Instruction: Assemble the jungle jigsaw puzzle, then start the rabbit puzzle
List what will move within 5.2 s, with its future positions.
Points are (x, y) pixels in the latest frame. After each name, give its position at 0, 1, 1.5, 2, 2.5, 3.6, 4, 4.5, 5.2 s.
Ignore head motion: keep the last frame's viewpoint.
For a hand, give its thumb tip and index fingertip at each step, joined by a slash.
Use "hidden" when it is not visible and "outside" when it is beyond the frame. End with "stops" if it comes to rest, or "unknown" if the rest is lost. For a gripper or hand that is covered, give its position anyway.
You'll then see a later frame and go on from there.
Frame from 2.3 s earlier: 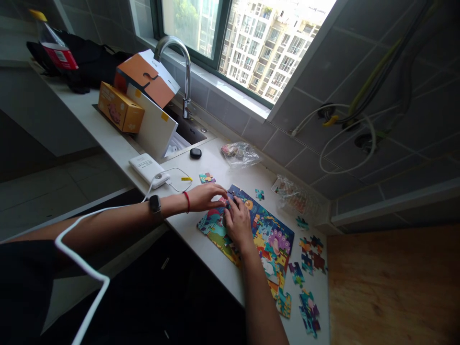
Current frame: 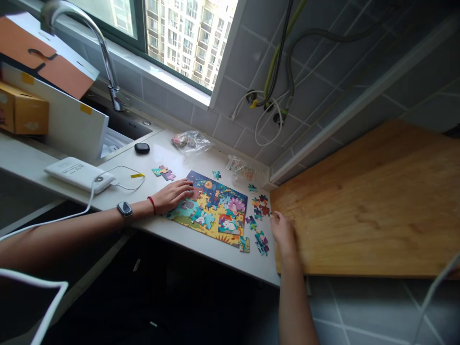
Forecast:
brown puzzle piece: (264, 211) (267, 215) (200, 202) (195, 202) (194, 206) (188, 205) (189, 202) stops
left hand: (188, 192)/(193, 191) (182, 184)/(190, 186) (184, 190)/(190, 189) (186, 207)/(195, 197) (186, 206)/(188, 207) (179, 193)/(186, 195) (179, 195)/(187, 196) (180, 199)/(186, 204) (177, 201)/(186, 199)
right hand: (271, 215)/(271, 212) (268, 213)/(270, 212) (200, 203)/(205, 200) (195, 202)/(197, 198) (199, 214)/(197, 212) (190, 211)/(188, 203) stops

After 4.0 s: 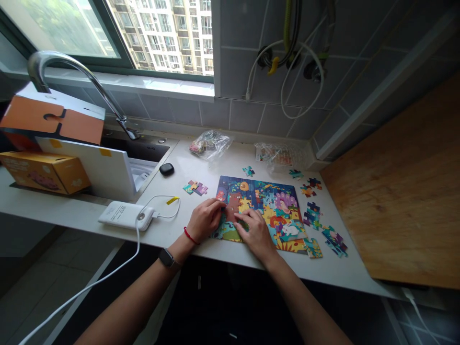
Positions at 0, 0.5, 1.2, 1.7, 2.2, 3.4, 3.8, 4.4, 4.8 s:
orange and navy puzzle piece: (314, 183) (314, 183) (314, 183) (314, 183) (314, 183) (314, 183) (316, 186) (274, 209) (243, 209)
left hand: (219, 210)/(226, 208) (221, 213)/(229, 217) (218, 216)/(227, 211) (212, 236)/(217, 218) (212, 236)/(216, 221) (210, 230)/(213, 217) stops
right hand: (237, 222)/(232, 215) (236, 221)/(231, 217) (236, 222)/(231, 217) (235, 222)/(231, 218) (240, 222)/(234, 218) (308, 183)/(311, 181) (309, 185)/(315, 182) (278, 201)/(279, 205) (248, 208)/(248, 206)

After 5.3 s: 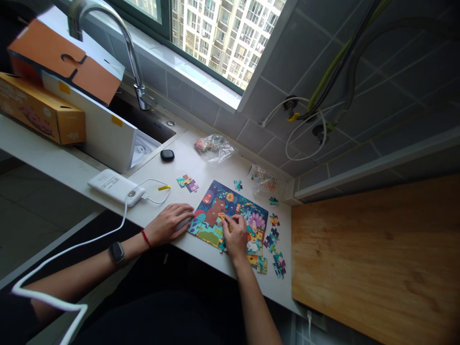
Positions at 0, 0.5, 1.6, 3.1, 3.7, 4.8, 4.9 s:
orange and teal puzzle piece: (275, 219) (275, 219) (280, 221) (203, 232) (208, 234) (219, 228) (220, 228)
left hand: (189, 222)/(195, 217) (188, 222)/(195, 217) (188, 228)/(196, 219) (189, 236)/(199, 223) (189, 233)/(197, 223) stops
right hand: (226, 221)/(223, 215) (228, 222)/(225, 217) (271, 221)/(276, 217) (204, 242)/(200, 231) (209, 243)/(205, 234) (218, 236)/(217, 226) (218, 235)/(218, 225)

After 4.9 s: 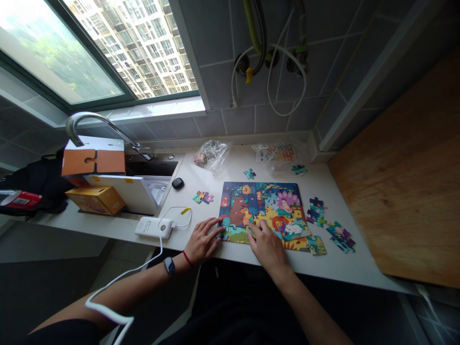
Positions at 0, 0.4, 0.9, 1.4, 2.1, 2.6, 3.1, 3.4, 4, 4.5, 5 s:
teal puzzle piece with white rabbit: hidden hidden hidden (263, 236) (264, 237) (266, 236) (263, 232) (262, 228) (259, 223) (260, 224) (265, 224)
right hand: (250, 233)/(246, 223) (253, 231)/(247, 222) (246, 232)/(238, 222) (261, 242)/(258, 222) (269, 243)/(268, 235) (271, 241)/(267, 232) (268, 238)/(266, 228) (267, 232)/(264, 224) (263, 228)/(260, 224) (267, 235)/(263, 223) (268, 245)/(263, 230)

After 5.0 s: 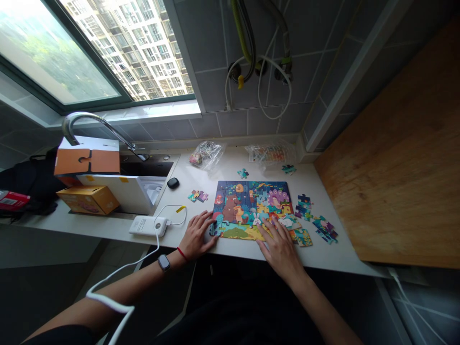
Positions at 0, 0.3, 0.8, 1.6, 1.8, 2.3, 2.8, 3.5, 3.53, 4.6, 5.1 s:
lion and white bird puzzle piece: (287, 222) (289, 225) (287, 227) (282, 226) (281, 231) (266, 232) (266, 233) (267, 235) (267, 234) (270, 232) (270, 232)
yellow-green corner puzzle piece: (302, 238) (302, 238) (302, 238) (302, 238) (302, 238) (302, 238) (302, 238) (302, 238) (302, 238) (314, 251) (293, 244)
left hand: (215, 235)/(217, 221) (215, 235)/(216, 222) (215, 235)/(217, 222) (215, 235)/(216, 221) (216, 235)/(217, 221) (215, 235)/(216, 221) (215, 235)/(216, 221) (215, 235)/(216, 221) (215, 235)/(216, 221) (231, 246)/(235, 232) (274, 247)/(282, 242)
right hand: (260, 239)/(255, 225) (274, 238)/(270, 228) (287, 233)/(279, 220) (290, 230)/(284, 220) (286, 236)/(280, 227) (271, 240)/(265, 229) (272, 240)/(266, 231) (265, 252)/(258, 233) (270, 251)/(265, 231) (314, 250)/(314, 247) (299, 246)/(295, 242)

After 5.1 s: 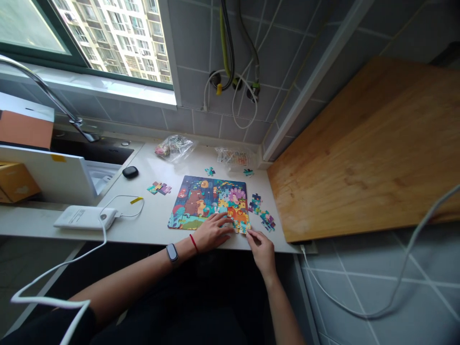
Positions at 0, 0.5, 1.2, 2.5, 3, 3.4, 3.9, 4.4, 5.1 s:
purple and teal puzzle piece: (269, 220) (269, 220) (269, 220) (266, 224) (233, 237) (238, 222) (239, 216) (218, 222) (209, 222)
left hand: (228, 235)/(235, 232) (231, 232)/(237, 231) (231, 234)/(239, 230) (230, 236)/(239, 230) (227, 241)/(233, 230) (194, 228)/(200, 221) (170, 215)/(175, 209) stops
right hand: (247, 233)/(245, 231) (246, 232)/(242, 231) (248, 231)/(245, 226) (264, 225)/(264, 217) (236, 244)/(232, 231) (237, 230)/(231, 222) (239, 224)/(233, 220) (216, 230)/(210, 224) (208, 230)/(202, 223)

